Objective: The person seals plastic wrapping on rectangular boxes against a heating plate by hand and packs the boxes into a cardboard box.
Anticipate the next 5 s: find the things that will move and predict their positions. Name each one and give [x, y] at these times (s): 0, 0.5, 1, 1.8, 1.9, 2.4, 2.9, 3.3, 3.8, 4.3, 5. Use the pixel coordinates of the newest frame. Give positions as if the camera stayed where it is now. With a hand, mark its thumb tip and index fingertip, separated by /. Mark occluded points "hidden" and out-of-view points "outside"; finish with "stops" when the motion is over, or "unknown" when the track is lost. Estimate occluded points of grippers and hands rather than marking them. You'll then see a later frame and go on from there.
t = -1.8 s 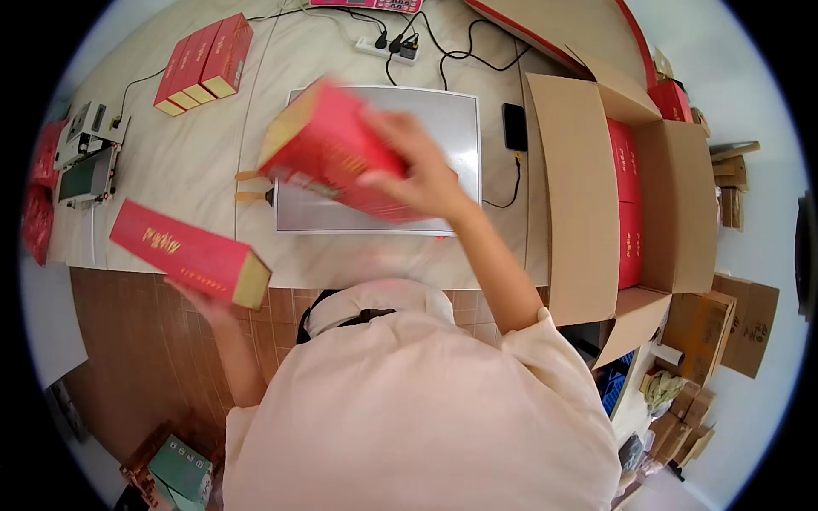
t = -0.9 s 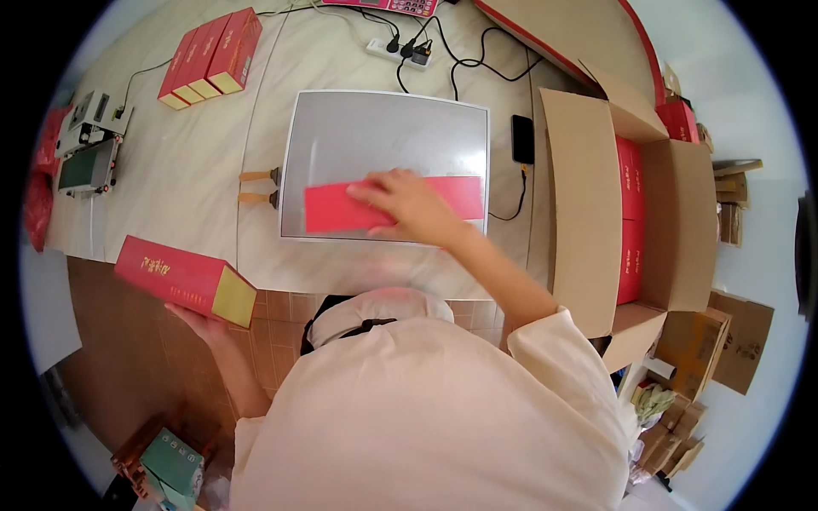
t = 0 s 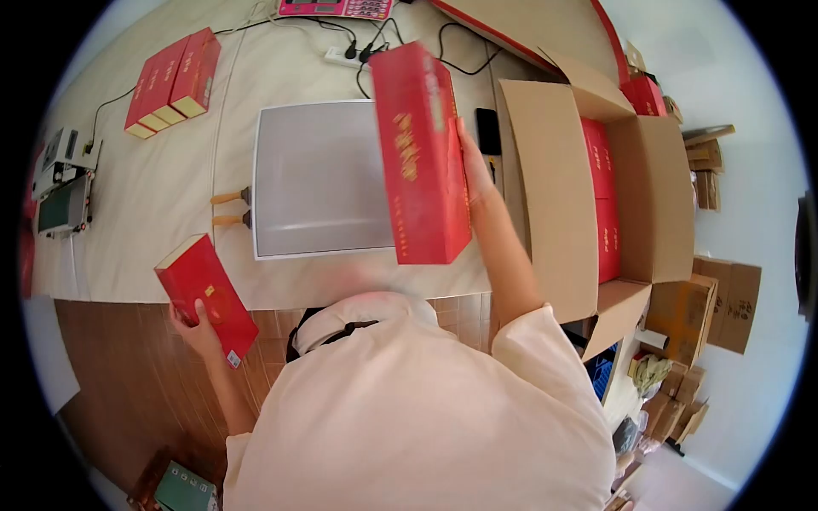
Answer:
red plastic-wrapped box: [422, 160] [352, 201] [344, 192] [332, 134] [340, 145] [384, 223] [418, 216] [398, 237] [360, 225] [362, 230] [360, 176]
red plastic-wrapped box: [207, 298] [220, 310] [272, 321] [337, 287] [338, 287] [337, 290] [329, 296] stops
left hand: [194, 300]/[173, 302] [215, 315]/[188, 313] [279, 340]/[241, 316] [355, 303]/[360, 272] [357, 305]/[361, 272] [342, 312]/[327, 286] [332, 285]/[323, 264] [332, 254]/[330, 214] [324, 246]/[287, 209] [294, 251]/[290, 196] [255, 278]/[248, 257]
right hand: [460, 121]/[427, 126] [328, 175]/[323, 161] [373, 235]/[352, 165] [337, 165]/[322, 111] [346, 179]/[330, 124] [405, 262]/[382, 209] [480, 201]/[433, 203] [433, 235]/[389, 230] [425, 214]/[394, 217] [430, 228]/[382, 219] [360, 209]/[371, 154]

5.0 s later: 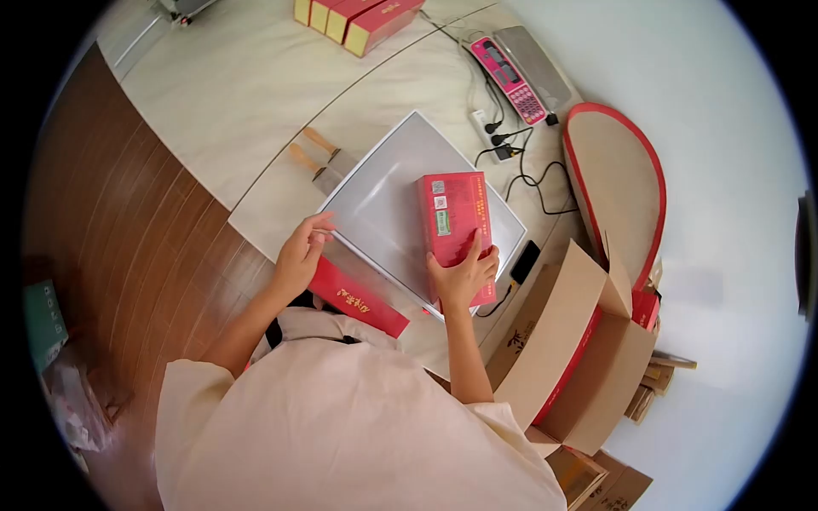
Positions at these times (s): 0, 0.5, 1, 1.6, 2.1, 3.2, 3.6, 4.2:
red plastic-wrapped box: [458, 236] [426, 211] [383, 245] [416, 236] [432, 230] [455, 205] [450, 297] [449, 315]
left hand: [320, 237]/[329, 215] [315, 246]/[322, 228] [365, 232]/[361, 212] [401, 253]/[359, 217] [328, 247]/[319, 223] [308, 254]/[311, 240] [322, 253]/[327, 239] [415, 287]/[419, 254]
right hand: [434, 257]/[480, 230] [409, 228]/[460, 204] [433, 249]/[398, 248] [389, 291]/[448, 230] [414, 269]/[453, 214] [442, 236]/[469, 195] [437, 330]/[466, 289] [469, 347]/[439, 313]

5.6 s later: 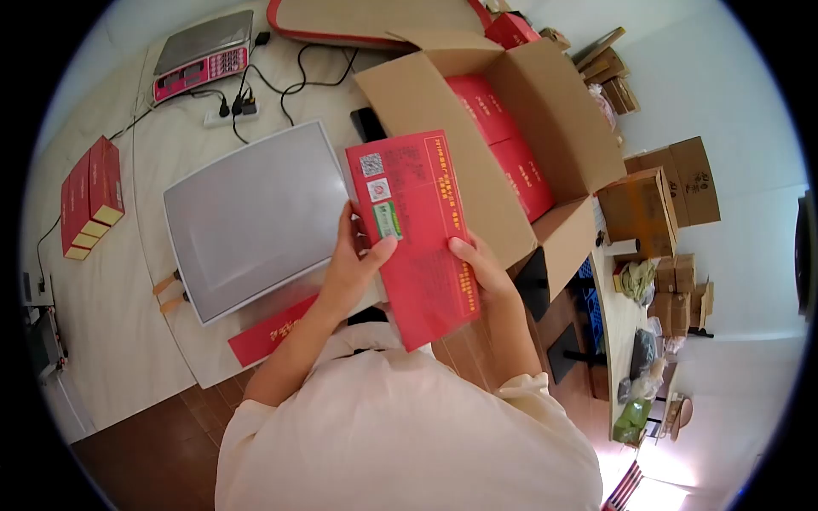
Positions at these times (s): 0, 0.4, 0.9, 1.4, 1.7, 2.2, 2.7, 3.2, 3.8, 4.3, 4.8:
red plastic-wrapped box: [413, 236] [571, 160] [520, 173] [495, 187] [513, 185] stops
red plastic-wrapped box: [279, 330] [279, 330] [279, 330] [279, 330] [288, 325] [292, 328] [270, 265] [261, 233] [230, 217] [232, 199] [305, 246]
left hand: [392, 238]/[357, 200] [409, 194]/[408, 183] [366, 226]/[366, 220] [346, 250]/[342, 243] [324, 328]/[301, 301] [297, 354]/[265, 329] [279, 292]/[252, 281] [280, 331]/[278, 323] [269, 349]/[267, 341] [271, 359]/[271, 352] [265, 351]/[264, 343]
right hand: [453, 240]/[438, 224] [585, 165]/[588, 152] [515, 174]/[532, 165] [482, 196]/[496, 183] [515, 172]/[519, 171] [374, 260]/[372, 252] [300, 314]/[276, 230] [283, 267]/[244, 215] [243, 244]/[202, 206] [235, 228]/[207, 188] [321, 280]/[285, 238]

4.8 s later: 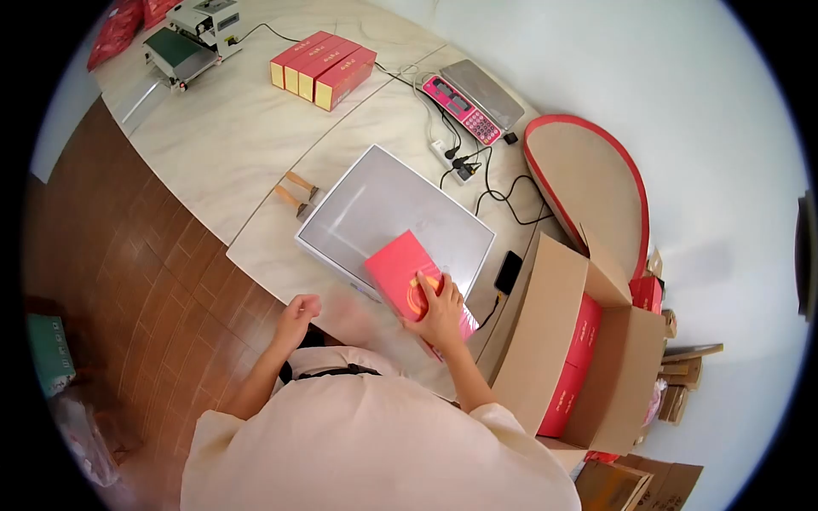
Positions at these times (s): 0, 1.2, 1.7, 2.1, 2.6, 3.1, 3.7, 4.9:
red plastic-wrapped box: [419, 291] [449, 303] [392, 237] [381, 224] [438, 269] [424, 310] [406, 249] [396, 230]
left hand: [314, 304]/[316, 299] [415, 280]/[402, 256] [376, 262]/[342, 224] [359, 245]/[347, 219] [407, 266]/[412, 247] [401, 291]/[408, 275] [375, 234]/[371, 207] [347, 242]/[323, 214]
right hand: [404, 319]/[421, 273] [448, 305]/[418, 290] [373, 294]/[429, 238] [422, 258]/[446, 223] [472, 304]/[455, 282] [396, 332]/[437, 302] [425, 257]/[427, 246] [386, 266]/[419, 221]

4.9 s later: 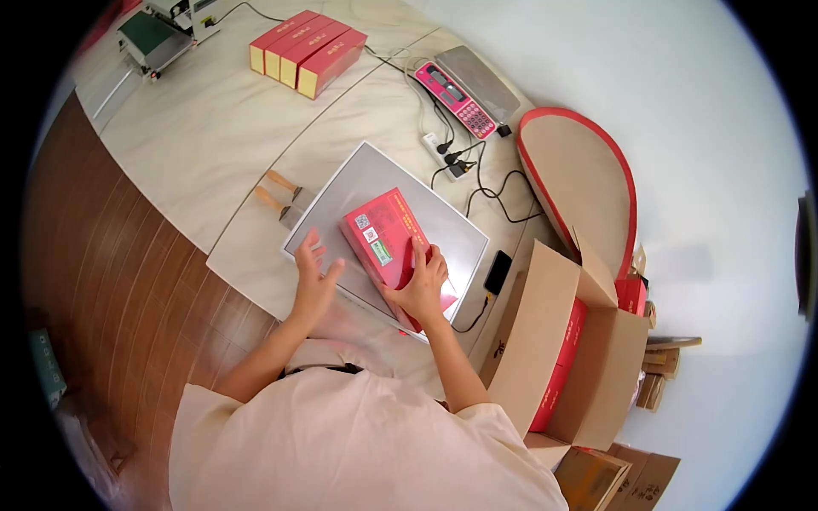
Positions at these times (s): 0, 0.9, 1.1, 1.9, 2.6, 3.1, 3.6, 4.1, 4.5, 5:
red plastic-wrapped box: [397, 258] [399, 208] [407, 200] [411, 326] [476, 347] [460, 295] [406, 233] [424, 238] [504, 301] [536, 370]
left hand: [339, 262]/[312, 230] [296, 280]/[293, 266] [311, 292]/[309, 277] [317, 315]/[321, 305] [460, 337]/[453, 302] [359, 306]/[362, 289] [272, 307]/[278, 297] [342, 279]/[358, 275] [444, 347]/[444, 300] [501, 352]/[508, 320]
right hand: [381, 284]/[417, 238] [384, 233]/[398, 186] [389, 219]/[407, 176] [398, 351]/[424, 304] [480, 358]/[446, 328] [436, 300]/[479, 277] [382, 235]/[424, 213] [446, 250]/[425, 228] [501, 295]/[484, 270] [588, 405]/[602, 388]

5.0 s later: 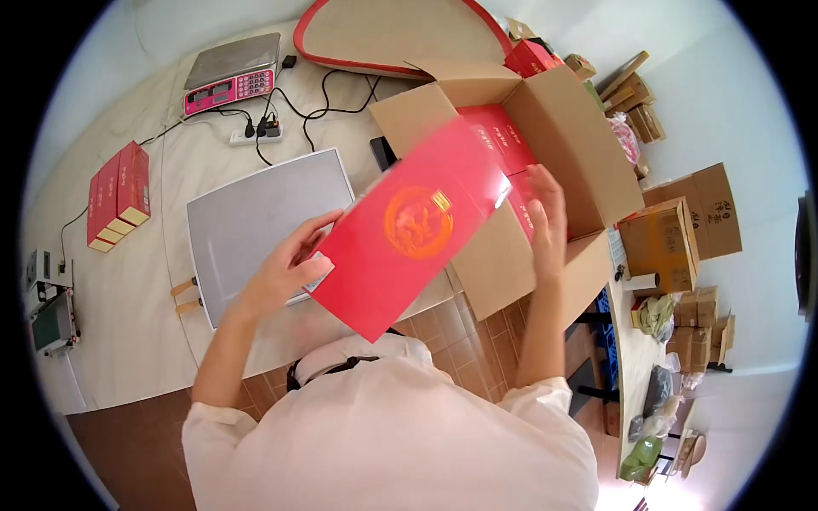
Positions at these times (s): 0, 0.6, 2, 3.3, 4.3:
red plastic-wrapped box: [409, 227] [532, 242] [518, 192] hidden hidden
row of four red boxes: [119, 195] [119, 195] [119, 195] [111, 198] [134, 308]
left hand: [327, 258]/[334, 214] [401, 185]/[398, 165] [355, 238]/[354, 238] [86, 219]/[88, 223] [108, 329]/[109, 330]
right hand: [530, 200]/[538, 166] [550, 272]/[544, 208] [515, 195]/[519, 179] [135, 178]/[145, 176] [135, 281]/[144, 276]

